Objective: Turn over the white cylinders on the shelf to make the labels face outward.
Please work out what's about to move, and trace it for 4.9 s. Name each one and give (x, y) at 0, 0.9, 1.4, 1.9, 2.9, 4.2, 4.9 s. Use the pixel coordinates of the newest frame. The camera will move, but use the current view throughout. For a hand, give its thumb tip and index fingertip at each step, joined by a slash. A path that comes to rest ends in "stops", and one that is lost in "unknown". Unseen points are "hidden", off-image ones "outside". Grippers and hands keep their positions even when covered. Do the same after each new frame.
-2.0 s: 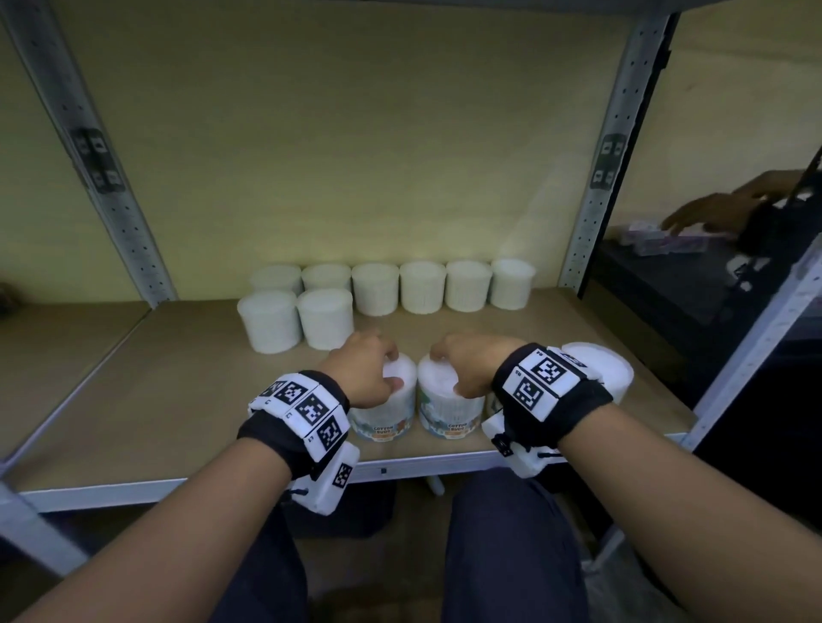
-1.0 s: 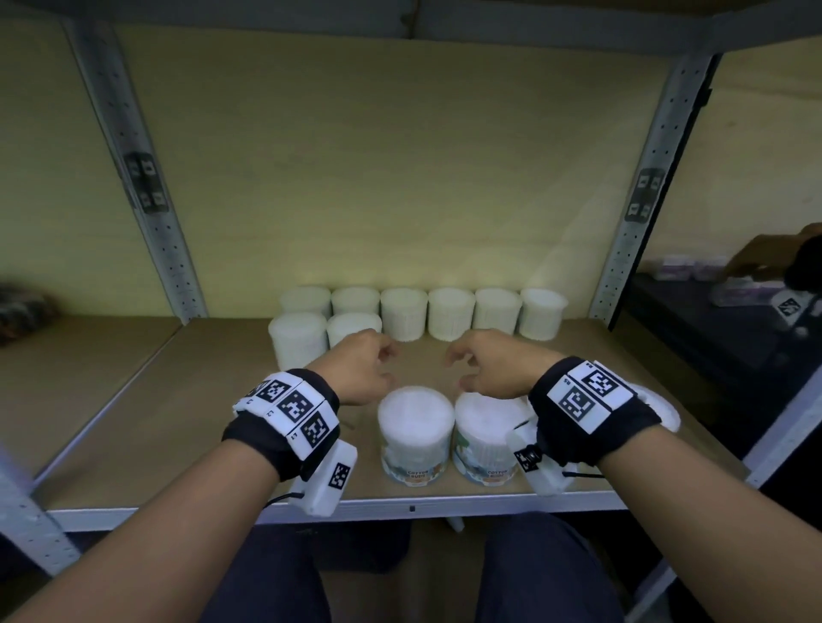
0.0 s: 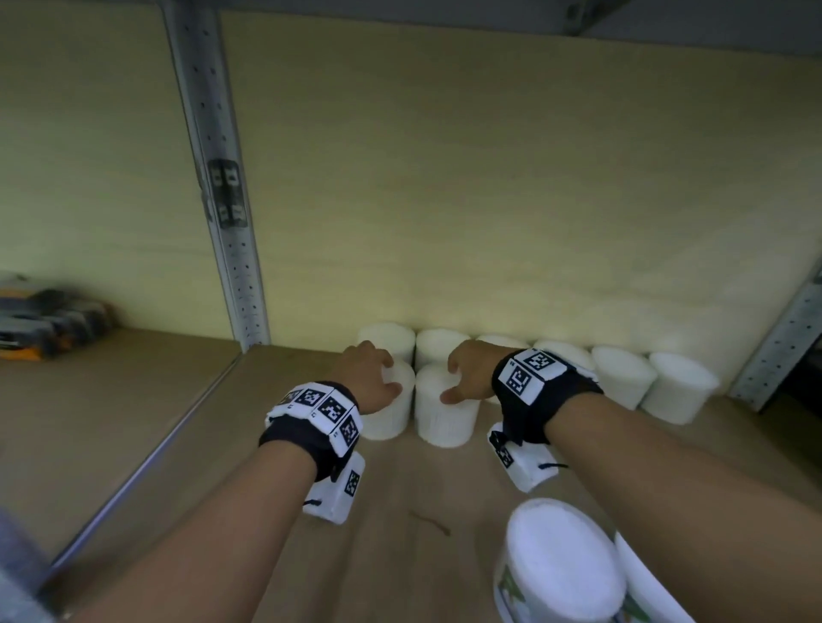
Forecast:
left hand: (401, 383)/(391, 358) (399, 381)/(390, 360) (399, 382)/(390, 361) (398, 383)/(389, 360) (399, 383)/(391, 361) (403, 380)/(380, 362) (360, 384)/(400, 373)
right hand: (439, 395)/(456, 365) (459, 383)/(435, 367) (437, 399)/(445, 364) (444, 390)/(437, 362) (458, 401)/(429, 369) stops

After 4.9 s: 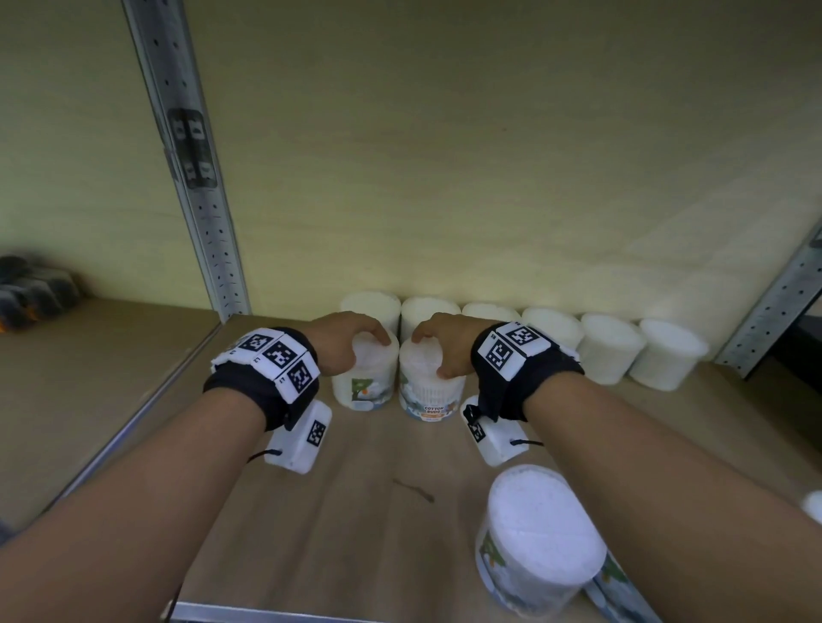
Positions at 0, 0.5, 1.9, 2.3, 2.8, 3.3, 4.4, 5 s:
white cylindrical tub with label: (366, 372) (369, 374) (358, 392) (340, 439) (315, 520) (323, 552) (365, 562) hidden
white cylindrical tub with label: (430, 379) (431, 380) (428, 397) (417, 443) (417, 524) (428, 554) (434, 542) hidden
left hand: (342, 354)/(384, 343) (386, 350)/(367, 327) (369, 370)/(378, 345) (352, 417)/(363, 387) (332, 490)/(349, 453) (338, 513)/(355, 476) (576, 351)/(568, 321) (650, 331)/(629, 307)
right hand: (442, 372)/(416, 337) (441, 370)/(416, 336) (430, 396)/(413, 350) (424, 433)/(408, 390) (424, 521)/(406, 454) (433, 561)/(409, 474) (683, 370)/(677, 354) (689, 329)/(692, 321)

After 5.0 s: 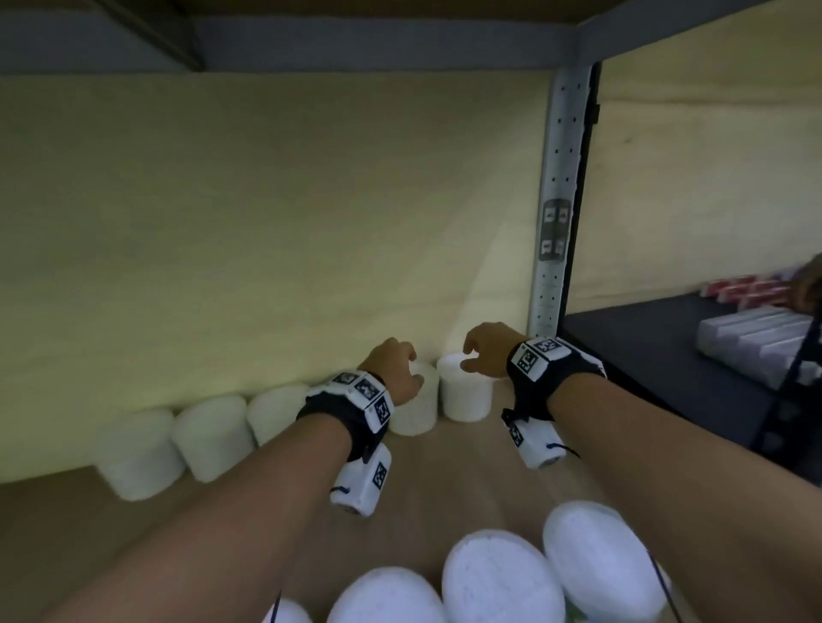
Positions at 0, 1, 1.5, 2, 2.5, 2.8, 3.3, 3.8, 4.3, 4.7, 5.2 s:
left hand: (423, 376)/(409, 354) (421, 382)/(410, 367) (421, 384)/(411, 371) (420, 384)/(411, 371) (420, 384)/(411, 371) (420, 383)/(412, 371) (420, 382)/(413, 372) (408, 387)/(419, 375) (428, 371)/(407, 357) (427, 383)/(415, 364) (426, 374)/(412, 362)
right hand: (460, 361)/(471, 350) (473, 381)/(458, 365) (450, 376)/(470, 351) (480, 369)/(457, 361) (449, 375)/(469, 351) (471, 379)/(460, 356) (462, 371)/(459, 353) (465, 379)/(463, 356) stops

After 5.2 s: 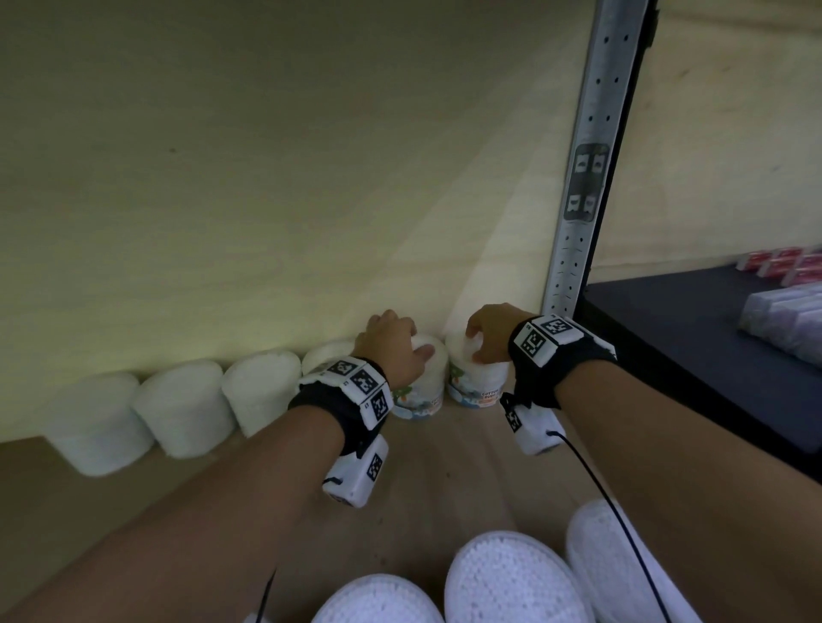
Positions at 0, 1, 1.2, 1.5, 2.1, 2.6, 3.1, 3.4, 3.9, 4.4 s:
white cylindrical tub with label: (417, 382) (416, 383) (418, 400) (431, 442) (452, 496) (457, 506) (446, 502) stops
white cylindrical tub with label: (477, 372) (478, 375) (484, 390) (504, 430) (534, 467) (550, 484) (535, 472) hidden hidden hidden
white cylindrical tub with label: (322, 353) (322, 353) (322, 353) (322, 353) (322, 353) (322, 353) (322, 353) (322, 353) (312, 392) (316, 391)
left hand: (429, 348)/(413, 333) (425, 368)/(425, 340) (430, 385)/(429, 353) (444, 428)/(441, 387) (461, 502)/(457, 440) (478, 517)/(468, 450) (354, 426)/(357, 388) (276, 397)/(281, 368) (272, 375)/(267, 348) (275, 382)/(269, 356)
right hand: (471, 352)/(469, 328) (472, 357)/(473, 334) (475, 374)/(483, 352) (493, 408)/(509, 389) (509, 481)/(507, 422) (538, 478)/(541, 429) (487, 399)/(486, 399) (392, 374)/(399, 357) (317, 352)/(338, 330) (319, 375)/(345, 346)

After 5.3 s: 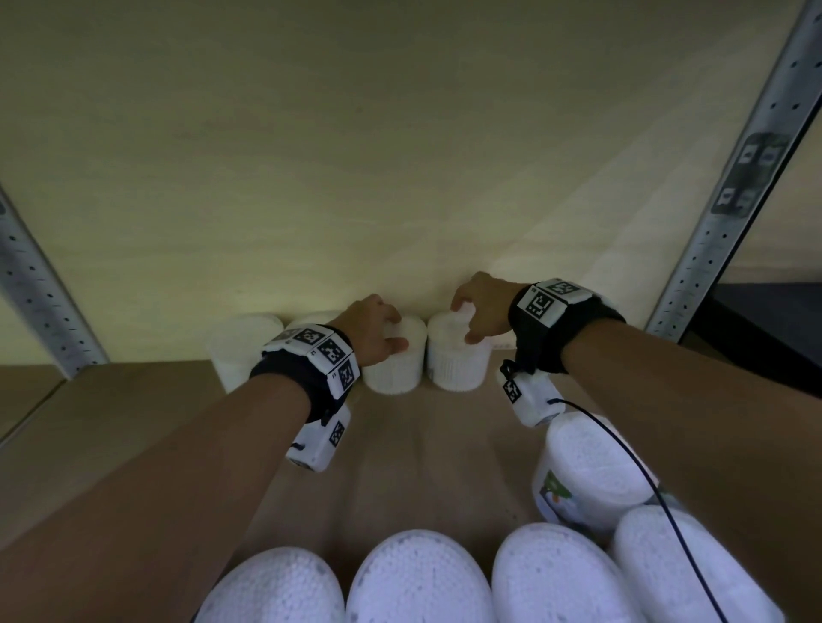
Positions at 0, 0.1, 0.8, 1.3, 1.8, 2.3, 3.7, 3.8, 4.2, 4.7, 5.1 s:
right hand: (465, 338)/(454, 306) (455, 330)/(461, 301) (454, 339)/(461, 314) (454, 322)/(458, 302) (461, 343)/(456, 312) (481, 327)/(442, 326) (456, 347)/(462, 320) stops

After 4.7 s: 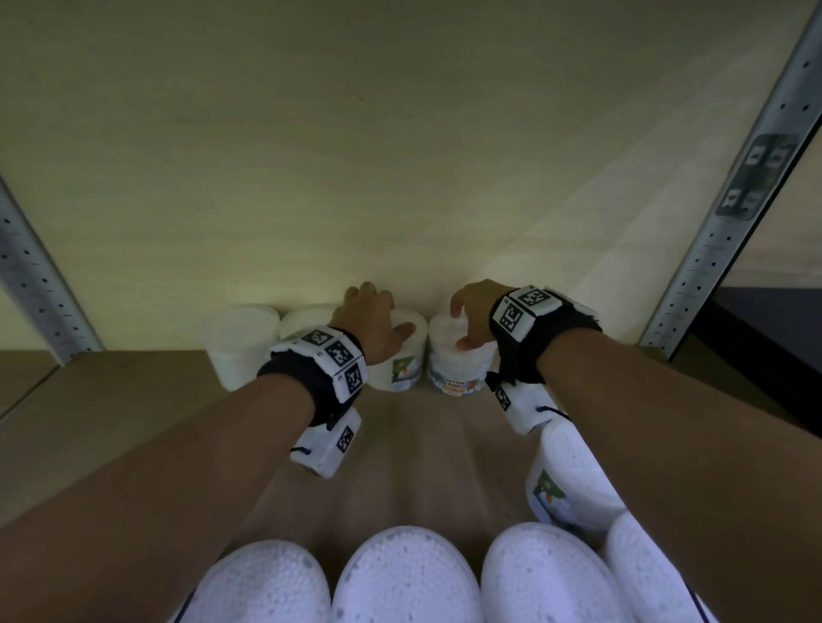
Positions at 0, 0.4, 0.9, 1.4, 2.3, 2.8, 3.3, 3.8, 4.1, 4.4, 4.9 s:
white cylindrical tub with label: (396, 353) (396, 354) (395, 352) (396, 353) (390, 382) (390, 459) (392, 485) (388, 478) stops
white cylindrical tub with label: (460, 357) (459, 357) (460, 356) (458, 356) (461, 382) (474, 448) (496, 484) (488, 490) stops
left hand: (410, 325)/(389, 307) (413, 335)/(394, 311) (398, 333)/(405, 313) (414, 332)/(397, 311) (406, 369)/(400, 340) (411, 452)/(410, 404) (412, 507)/(412, 444) (357, 443)/(375, 400) (279, 384)/(290, 351) (235, 341)/(238, 312) (239, 324)/(239, 303)
right hand: (454, 343)/(463, 319) (452, 348)/(463, 322) (454, 347)/(462, 321) (453, 346)/(462, 321) (463, 371)/(463, 346) (464, 442)/(465, 393) (505, 495)/(480, 433) (470, 442)/(465, 406) (411, 376)/(401, 362) (354, 337)/(352, 320) (294, 312)/(324, 304)

